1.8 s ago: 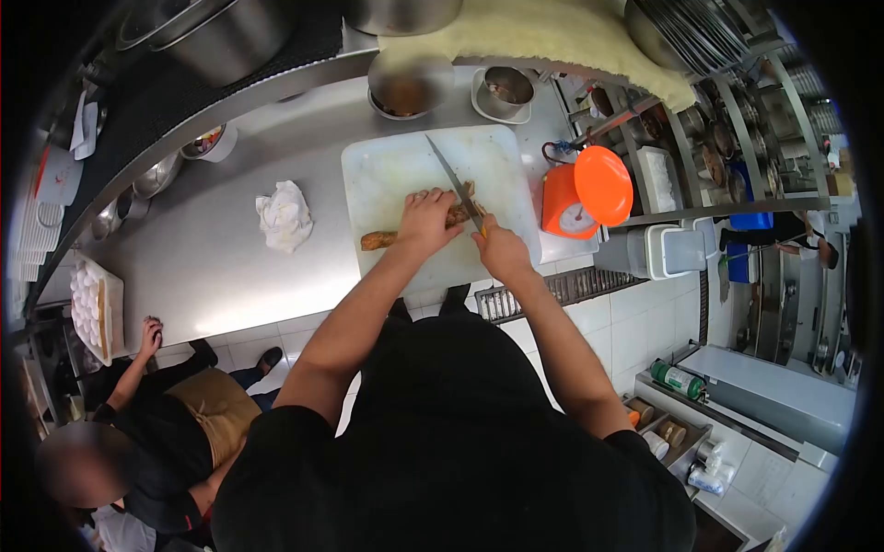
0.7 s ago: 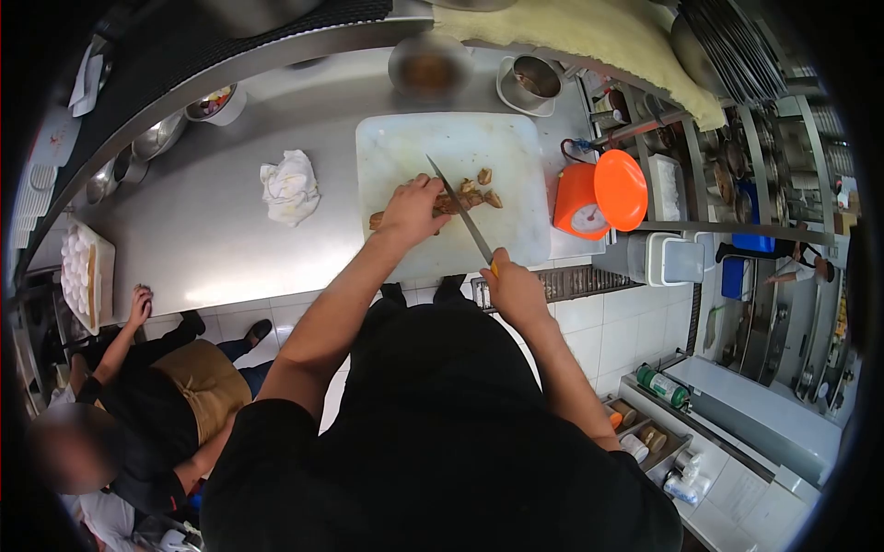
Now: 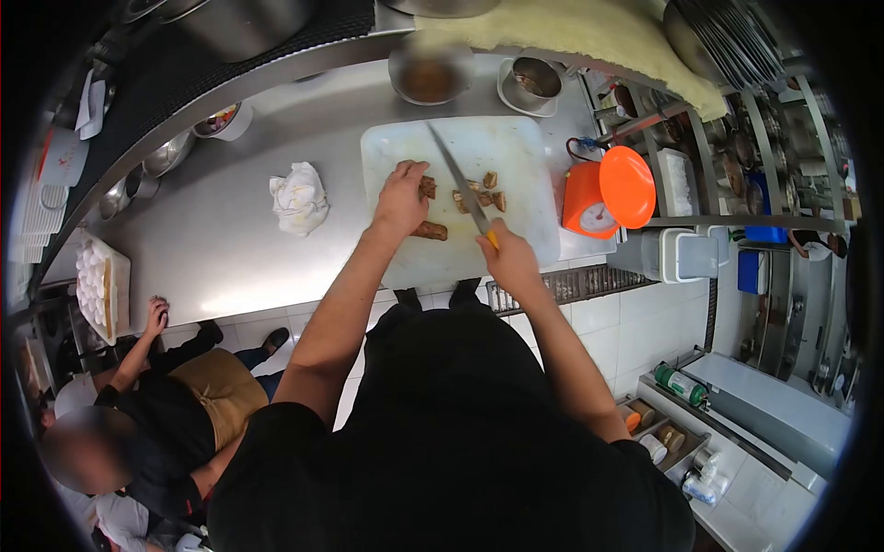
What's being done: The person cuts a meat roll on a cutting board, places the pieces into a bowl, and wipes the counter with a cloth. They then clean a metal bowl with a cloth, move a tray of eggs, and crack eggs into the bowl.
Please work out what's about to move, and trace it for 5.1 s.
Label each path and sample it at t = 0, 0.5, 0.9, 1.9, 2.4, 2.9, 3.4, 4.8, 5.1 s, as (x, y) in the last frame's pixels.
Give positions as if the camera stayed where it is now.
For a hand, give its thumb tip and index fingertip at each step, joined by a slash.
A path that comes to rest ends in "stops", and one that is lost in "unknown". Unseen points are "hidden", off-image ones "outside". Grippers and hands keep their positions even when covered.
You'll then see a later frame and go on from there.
yellow-handled chef's knife: (471, 201) (495, 250) (488, 241) (482, 244) (479, 247) (541, 257) (491, 242) (503, 242) (497, 179)
browned meat roll, split in halves: (424, 185) (409, 172) (415, 165) (429, 179) (425, 182) (444, 193) (475, 184) (492, 185) (452, 81)
left hand: (421, 196)/(425, 165) (406, 181)/(401, 169) (412, 172)/(413, 167) (438, 192)/(432, 178) (431, 196)/(426, 175) (451, 209)/(445, 159) (474, 210)/(477, 160) (496, 198)/(490, 175) (470, 102)/(457, 74)
right hand: (480, 240)/(494, 232) (507, 289)/(520, 284) (504, 283)/(521, 278) (494, 282)/(508, 277) (491, 285)/(504, 279) (535, 286)/(547, 290) (491, 270)/(506, 278) (500, 274)/(510, 284) (493, 206)/(508, 215)

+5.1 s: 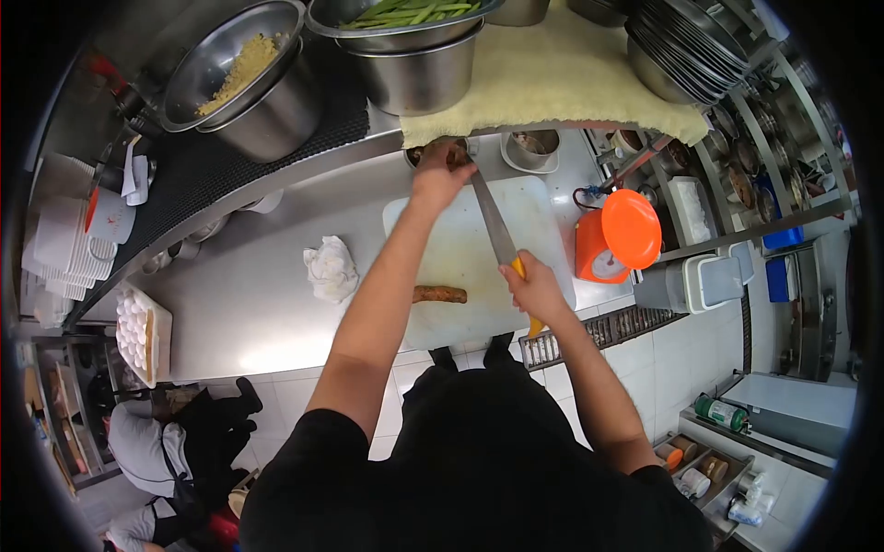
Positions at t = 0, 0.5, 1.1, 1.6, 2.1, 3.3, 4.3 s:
yellow-handled chef's knife: (503, 243) (528, 310) (522, 301) (519, 302) (518, 289) (494, 262) (540, 300)
browned meat roll: (435, 294) (442, 289) (491, 259) (491, 261) (488, 258) (491, 253) (503, 277)
left hand: (473, 172)/(459, 147) (426, 309)/(427, 285) (474, 252)/(472, 231) (477, 249)/(467, 231) (477, 249)/(466, 232) (477, 247)/(467, 231) (476, 268)/(478, 234)
right hand: (502, 268)/(516, 275) (530, 341)/(543, 343) (527, 332)/(542, 331) (529, 332)/(542, 327) (530, 320)/(543, 313) (503, 296)/(514, 288) (541, 337)/(555, 334)

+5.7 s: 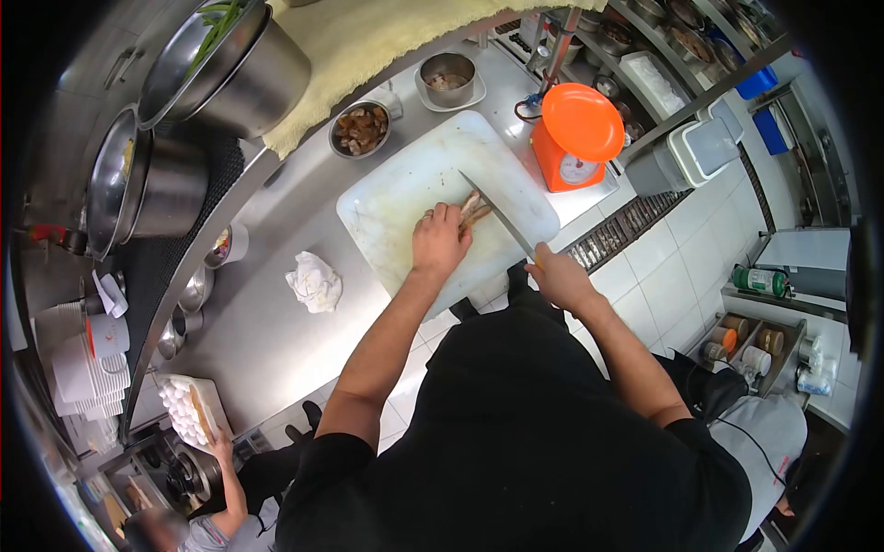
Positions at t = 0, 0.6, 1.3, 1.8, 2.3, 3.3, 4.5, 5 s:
yellow-handled chef's knife: hidden (519, 236) (514, 248) (465, 207) (496, 252) (469, 235) (449, 241) (525, 239)
browned meat roll: (466, 214) (458, 212) (462, 217) (461, 220) (453, 226) (448, 232) (444, 235) (448, 223)
left hand: (465, 231)/(456, 215) (464, 221)/(455, 202) (468, 224)/(459, 210) (468, 232)/(459, 212) (452, 239)/(443, 223) (445, 246)/(433, 231) (443, 254)/(433, 241) (448, 230)/(422, 201)

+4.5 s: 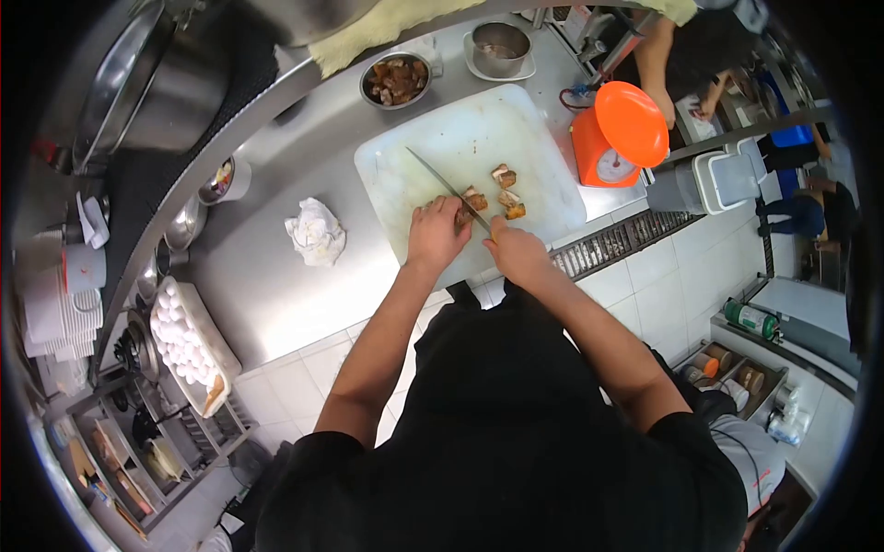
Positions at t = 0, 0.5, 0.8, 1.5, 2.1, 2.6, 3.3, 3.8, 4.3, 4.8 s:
yellow-handled chef's knife: (472, 213) (560, 224) (534, 241) (463, 114) (558, 158) (510, 150) hidden hidden (512, 160) (512, 160)
browned meat roll: (468, 206) (477, 193) (509, 192) (418, 70) hidden hidden hidden hidden hidden hidden
steel bowl of meat pieces: (395, 80) (395, 80) (395, 80) (395, 80) (395, 80) (395, 80) (398, 85) (400, 100) (540, 116) outside
crumpled white cloth: (315, 232) (315, 232) (315, 232) (315, 232) (325, 217) (334, 236) (318, 238) stops
left hand: (464, 225)/(456, 209) (474, 201)/(455, 164) (526, 193)/(508, 157) (422, 51)/(406, 45) (335, 213)/(309, 205) (350, 223)/(344, 223) stops
right hand: (488, 244)/(500, 232) (548, 259)/(558, 260) (523, 273)/(535, 278) (443, 140)/(459, 138) (557, 211)/(568, 193) (516, 180)/(525, 160) (408, 113)/(410, 95) (425, 126)/(430, 113) (604, 190)/(608, 159) outside

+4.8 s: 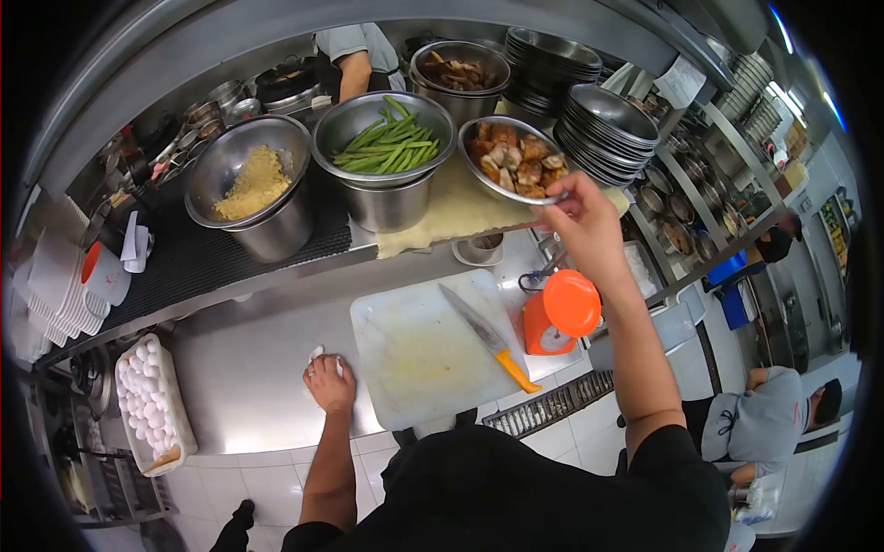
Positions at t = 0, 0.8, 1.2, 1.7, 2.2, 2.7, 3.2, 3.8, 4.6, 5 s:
yellow-handled chef's knife: (492, 341) (490, 335) (517, 332) (450, 353) (421, 358) (487, 391) (385, 396) (342, 391) (459, 349) (379, 387)
steel bowl of meat pieces: (515, 160) (504, 175) stops
crumpled white cloth: (325, 363) (348, 364) (336, 351) (318, 375) (307, 382) (306, 389) (310, 401) (321, 393) (325, 354) (346, 354)
left hand: (340, 361)/(334, 358) (355, 389)/(341, 359) (333, 350)/(323, 347) (297, 364)/(305, 358) (281, 378)/(292, 360) (280, 386)/(291, 370) (281, 398)/(291, 382) (331, 382)/(323, 368) (334, 346)/(326, 336) (351, 337)/(342, 329)
right hand: (540, 209)/(549, 195) (497, 367)/(512, 337) (516, 354)/(520, 333) (463, 379)/(469, 365) (426, 374)/(438, 367) (484, 410)/(489, 412) (391, 413)/(403, 411) (339, 406)/(352, 399) (459, 364)/(469, 369) (380, 404)/(393, 395)

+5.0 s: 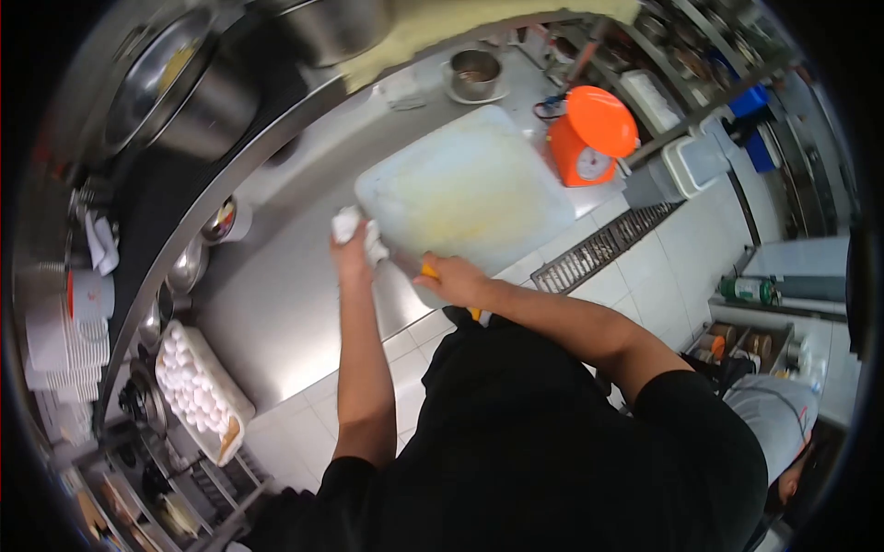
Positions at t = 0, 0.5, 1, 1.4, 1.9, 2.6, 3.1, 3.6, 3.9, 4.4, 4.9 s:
yellow-handled chef's knife: (410, 262) (562, 249) (457, 290) (407, 323) (522, 302) (367, 364) (484, 214) (471, 203) stops
crumpled white cloth: (356, 232) (370, 274) (402, 275) (332, 290) (310, 339) (308, 329) (267, 318) (338, 235) (410, 320) (333, 276) (349, 310)
left hand: (363, 219)/(351, 214) (380, 261)/(364, 260) (409, 263)/(396, 257) (332, 277)/(323, 270) (305, 326)/(307, 317) (301, 317)/(303, 310) (289, 307)/(259, 309) (357, 248)/(348, 232) (419, 328)/(420, 316) (347, 284)/(336, 273) (359, 324)/(348, 303)
right hand: (417, 280)/(429, 267) (565, 269)/(574, 274) (462, 309)/(474, 302) (423, 336)/(437, 333) (523, 322)/(526, 332) (382, 381)/(400, 368) (500, 250)/(511, 235) (483, 237)/(491, 223) stops

